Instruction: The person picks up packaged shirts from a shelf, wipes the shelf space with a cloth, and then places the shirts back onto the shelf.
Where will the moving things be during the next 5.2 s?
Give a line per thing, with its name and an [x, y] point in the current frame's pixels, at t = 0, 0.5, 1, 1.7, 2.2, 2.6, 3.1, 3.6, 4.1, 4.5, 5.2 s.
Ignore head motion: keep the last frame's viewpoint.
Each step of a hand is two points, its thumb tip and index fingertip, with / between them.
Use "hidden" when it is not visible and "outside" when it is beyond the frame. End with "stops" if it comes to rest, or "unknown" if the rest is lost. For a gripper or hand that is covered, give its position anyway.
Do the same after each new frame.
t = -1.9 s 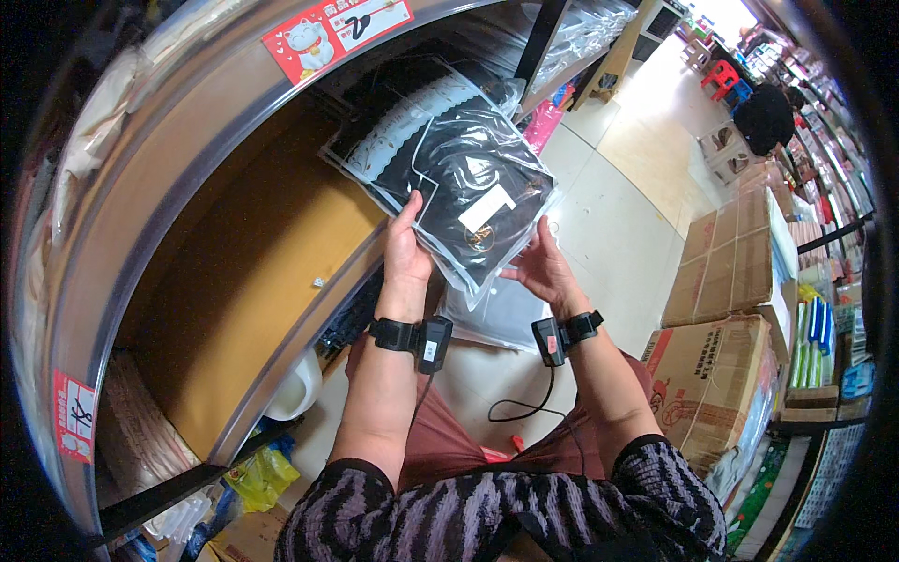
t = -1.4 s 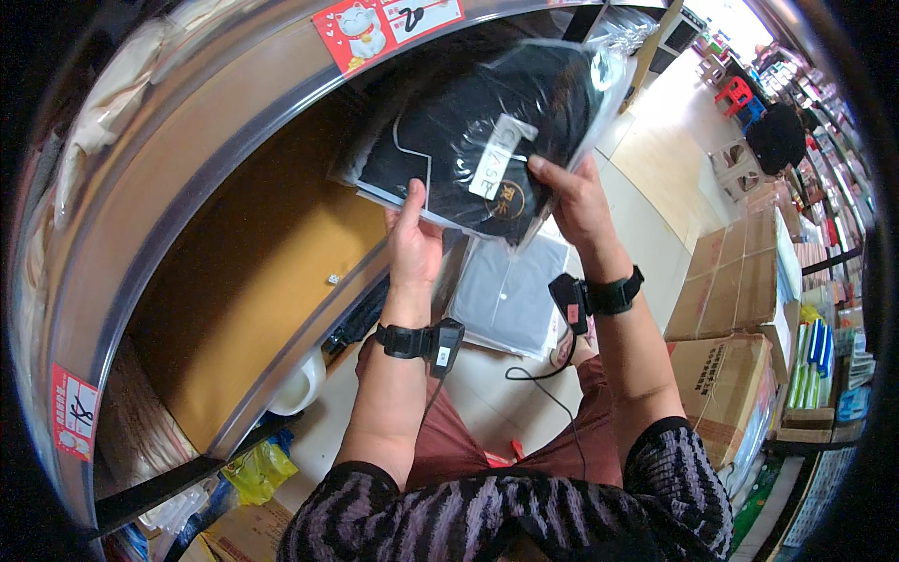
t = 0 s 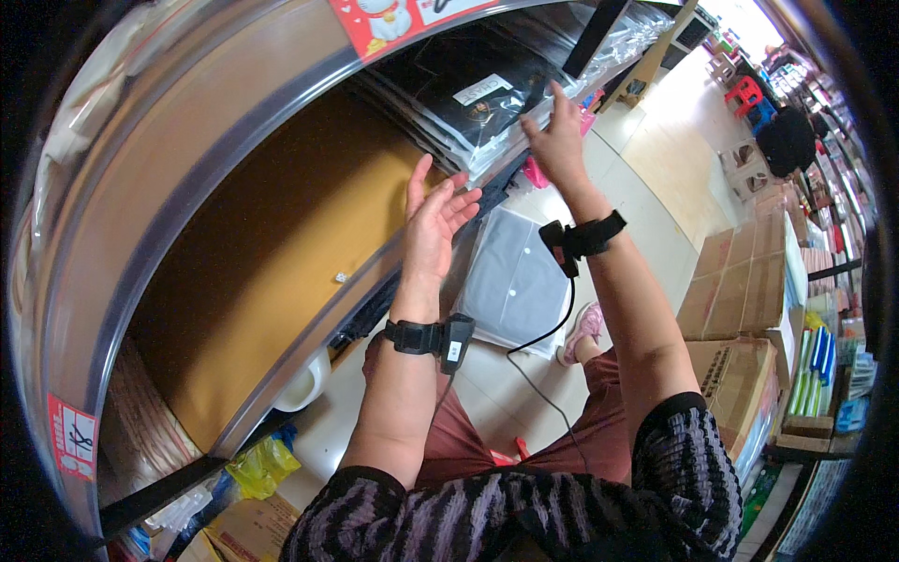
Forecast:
black garment in clear bag with yellow lettering: [514, 278] [514, 278] [514, 281] [569, 265] [539, 275] [587, 256] [599, 258] [596, 267] [582, 260] [586, 222] [455, 134]
left hand: [442, 186]/[429, 162] [456, 190]/[455, 171] [511, 224]/[511, 217] [556, 296]/[555, 252] [535, 261]/[540, 237] [520, 257]/[531, 230] [509, 265]/[526, 237] [494, 247]/[509, 221] [469, 231]/[480, 206] [480, 231]/[487, 206] [417, 182]/[448, 161]
right hand: [521, 117]/[536, 91] [546, 209]/[554, 191] [535, 331]/[550, 334] [583, 258]/[574, 249] [585, 315]/[555, 318] [652, 302]/[641, 283] [709, 314]/[684, 290] [702, 308]/[689, 279] [688, 288]/[677, 261] [674, 205]/[672, 172] [554, 209]/[538, 206]

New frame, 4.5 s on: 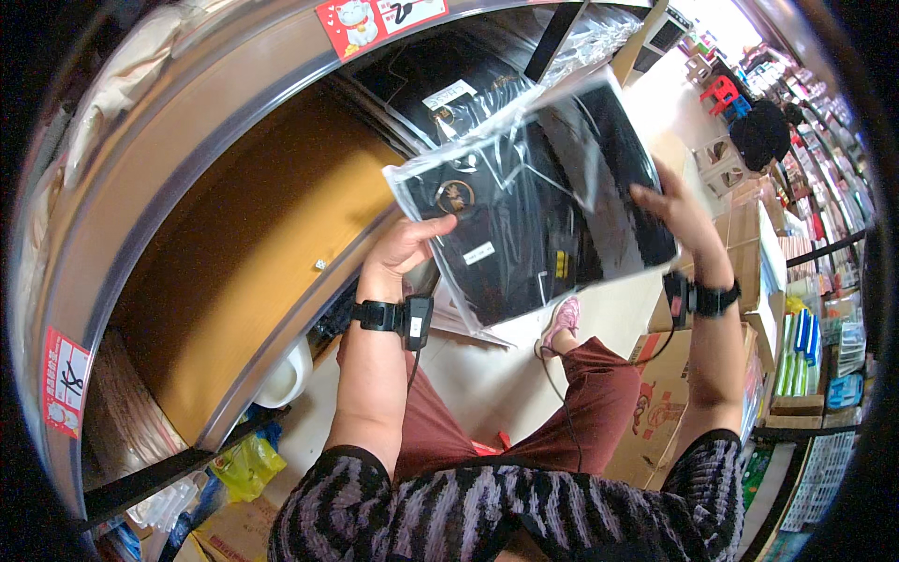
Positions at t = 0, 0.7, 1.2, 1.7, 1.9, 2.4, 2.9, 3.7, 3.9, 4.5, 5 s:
black garment in clear bag with yellow lettering: [537, 200] [419, 131] [437, 112] [439, 65] [431, 77] [431, 80] [443, 88] stops
pale pink garment in clear bag: [461, 318] [461, 318] [461, 318] [461, 318] [461, 318] [461, 318] [461, 318] [493, 276] [494, 277] [508, 279] [523, 285]
left hand: [446, 220]/[453, 199] [387, 177]/[416, 159] [419, 175]/[415, 148] [418, 177]/[409, 155] [414, 176]/[406, 157] [420, 179]/[409, 156] [442, 193]/[445, 189] [487, 252]/[483, 247] [490, 255]/[485, 248] [487, 273]/[483, 265] [504, 283]/[504, 304]
right hand: [629, 187]/[627, 158] [515, 198]/[502, 198] [490, 165]/[477, 168] [465, 91]/[460, 90] [468, 104]/[474, 111] [484, 126]/[494, 98] [548, 251]/[543, 244] [499, 336]/[519, 334] [508, 332]/[522, 331] [544, 326]/[541, 332] [543, 310]/[536, 299]

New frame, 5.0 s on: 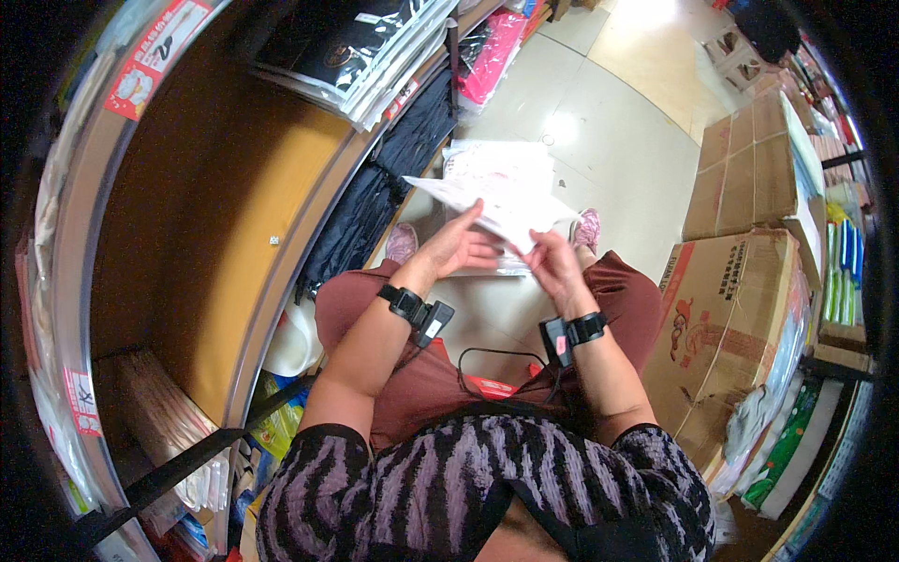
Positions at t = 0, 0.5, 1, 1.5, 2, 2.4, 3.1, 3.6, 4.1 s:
pale pink garment in clear bag: [494, 208] [501, 238] [395, 275] [261, 251] [273, 265] [274, 215] [278, 158] [267, 164] [257, 166]
pale pink garment in clear bag: [503, 162] [503, 162] [503, 162] [503, 162] [503, 162] [503, 162] [503, 162] [503, 162] [497, 205]
left hand: [483, 208]/[495, 230] [491, 247]/[495, 215] [319, 332]/[324, 280] [194, 338]/[175, 306] [296, 341]/[300, 325] [261, 268]/[239, 249] [265, 212]/[252, 200] [298, 222]/[277, 204] [297, 226]/[275, 208]
right hand: [536, 231]/[528, 219] [569, 257]/[542, 266] [567, 243]/[530, 247] [413, 253]/[405, 205] [356, 278]/[349, 269] [406, 265]/[395, 257] [516, 243]/[506, 239] [533, 234]/[525, 234] [546, 262]/[557, 256]

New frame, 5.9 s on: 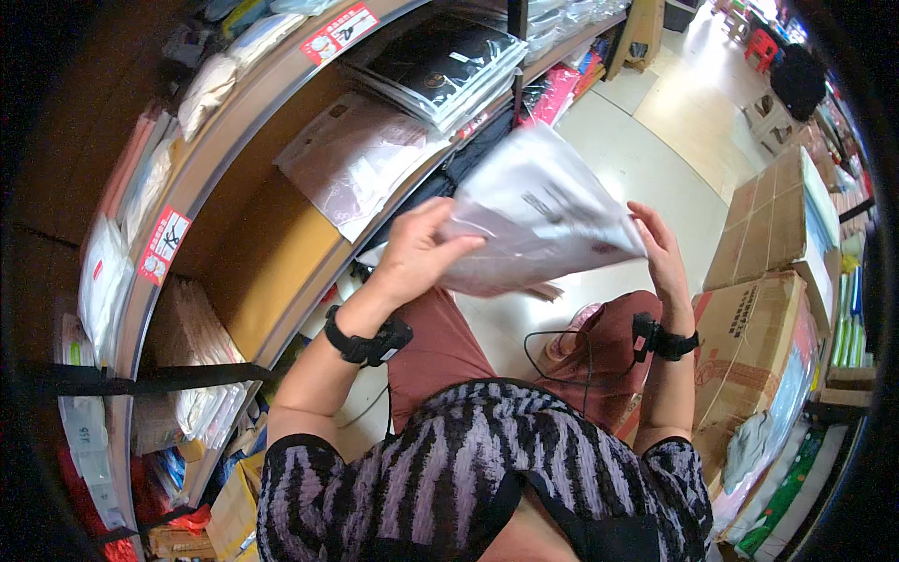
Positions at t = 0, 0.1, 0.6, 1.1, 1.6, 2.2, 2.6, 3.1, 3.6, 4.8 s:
pale pink garment in clear bag: [534, 218] [507, 215] [413, 244] [372, 176] [358, 160] [362, 155] [347, 145] stops
pale pink garment in clear bag: hidden hidden [537, 227] [537, 227] [537, 227] [537, 227] [537, 227] [548, 227] [574, 211] [486, 236]
left hand: [474, 242]/[476, 216] [440, 228]/[437, 208] [356, 259]/[348, 239] [315, 200]/[312, 193] [326, 199]/[308, 184] [382, 198]/[368, 170] [386, 202]/[374, 177] [388, 206]/[372, 177] [387, 200]/[368, 172] [434, 255]/[437, 239]
right hand: [648, 227]/[630, 217] [631, 232]/[604, 228] [511, 254]/[487, 250] [473, 158]/[461, 157] [498, 242]/[492, 243] [552, 263]/[546, 266] [562, 285]/[563, 284] [563, 283]/[562, 288] [591, 210]/[597, 206] [575, 259]/[563, 256]

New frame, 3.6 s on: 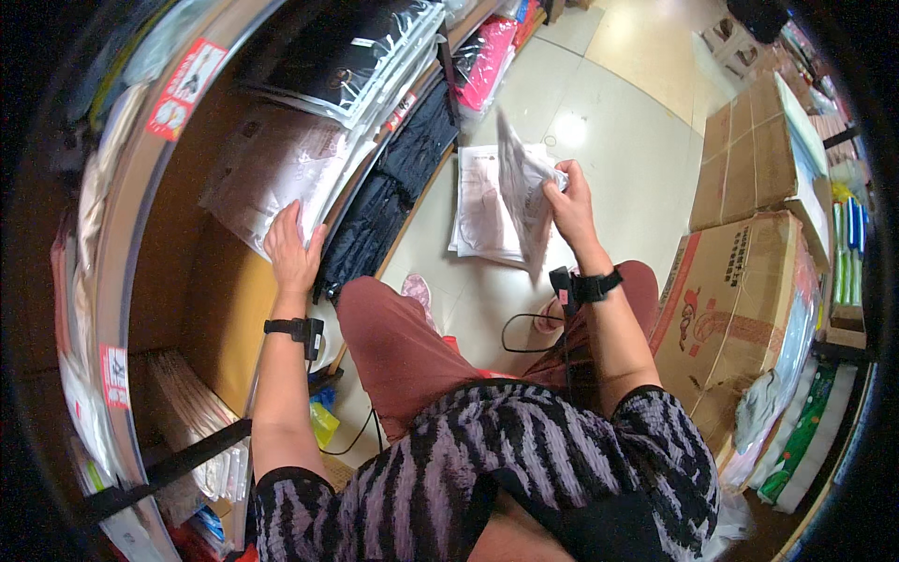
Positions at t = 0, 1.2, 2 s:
pale pink garment in clear bag: [527, 194] [422, 259] [315, 240]
left hand: [321, 226]/[294, 203] [371, 294]/[372, 273] [277, 282]/[269, 266]
right hand: [549, 183]/[556, 176] [539, 246]/[527, 241] [405, 208]/[401, 189]

